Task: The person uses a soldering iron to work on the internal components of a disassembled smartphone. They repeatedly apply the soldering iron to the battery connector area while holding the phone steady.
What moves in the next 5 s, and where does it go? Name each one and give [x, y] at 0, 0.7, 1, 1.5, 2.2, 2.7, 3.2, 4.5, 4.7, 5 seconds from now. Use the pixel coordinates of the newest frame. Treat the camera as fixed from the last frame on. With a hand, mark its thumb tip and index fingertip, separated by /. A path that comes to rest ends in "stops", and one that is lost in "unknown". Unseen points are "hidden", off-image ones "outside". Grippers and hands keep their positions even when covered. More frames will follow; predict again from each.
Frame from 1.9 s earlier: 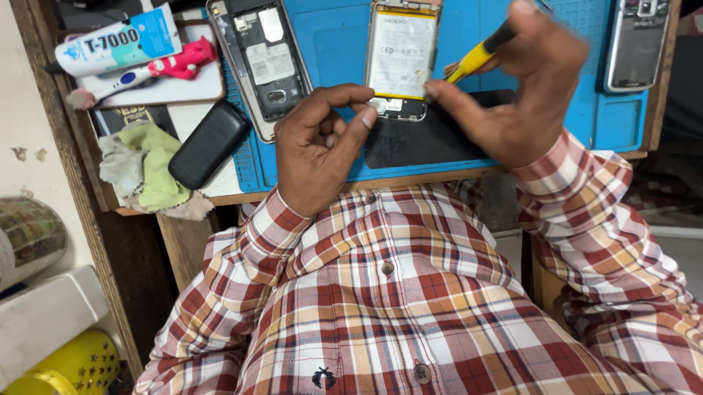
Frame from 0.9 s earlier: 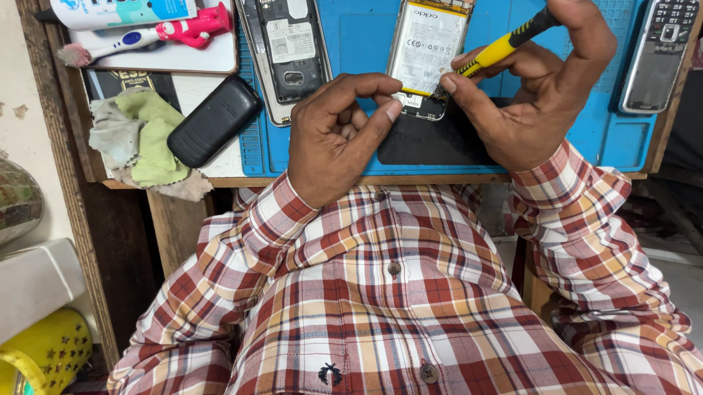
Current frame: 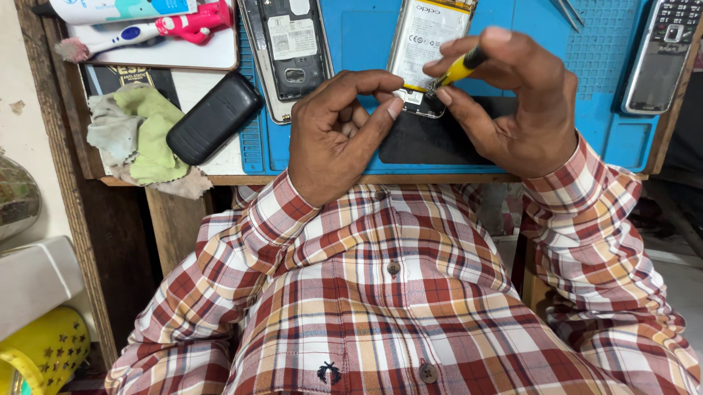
yellow and black screwdriver: [461, 67] [468, 64] [486, 50] [481, 35] [450, 61] [509, 33] [480, 49] [459, 87] [477, 68] [469, 63]
right hand: [434, 89]/[477, 45] [441, 92]/[503, 34] [443, 81]/[532, 12] [442, 69]/outside [427, 85]/[491, 35] [455, 66]/outside [445, 85]/outside [431, 109]/[493, 54] [438, 97]/[527, 33] [429, 90]/[518, 26]

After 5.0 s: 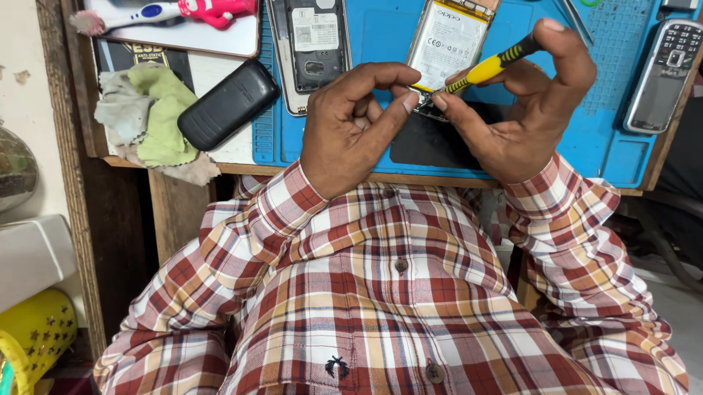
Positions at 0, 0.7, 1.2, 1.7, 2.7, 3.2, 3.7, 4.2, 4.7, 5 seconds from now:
yellow and black screwdriver: [487, 70] [487, 70] [456, 93] [489, 66] [460, 47] [447, 55] [462, 51] [453, 60] [454, 60] [448, 71]
left hand: [411, 100]/[412, 74] [410, 102]/[414, 75] [399, 93]/[406, 68] [389, 81]/[393, 33] [386, 78]/[388, 26] [382, 77]/[384, 33] [383, 76]/[382, 30] [384, 76]/[383, 30] [384, 75]/[387, 22] [383, 79]/[384, 33]
right hand: [442, 94]/[542, 37] [445, 96]/[541, 37] [427, 108]/[487, 56] [447, 96]/[544, 31] [427, 79]/[512, 13] [415, 79]/[481, 18] [427, 83]/[514, 7] [420, 86]/[498, 26] [420, 86]/[504, 22] [419, 91]/[497, 44]

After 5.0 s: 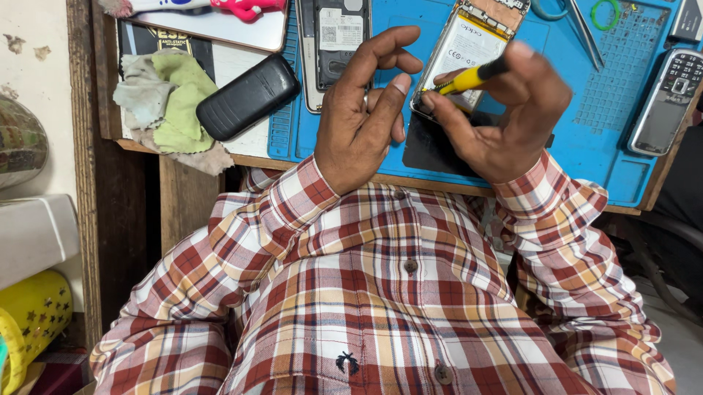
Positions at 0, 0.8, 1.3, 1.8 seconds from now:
yellow and black screwdriver: [467, 80] [492, 33] [484, 70] [452, 52]
opened Oppo smartphone with exposed battery: [469, 54] [469, 54] [467, 59] [421, 65]
left hand: [401, 84]/[406, 40] [400, 85]/[403, 43] [459, 101]/[476, 25] [419, 101]/[428, 23]
right hand: [434, 98]/[520, 57] [440, 67]/outside [472, 82]/[493, 32] [439, 92]/[445, 47]

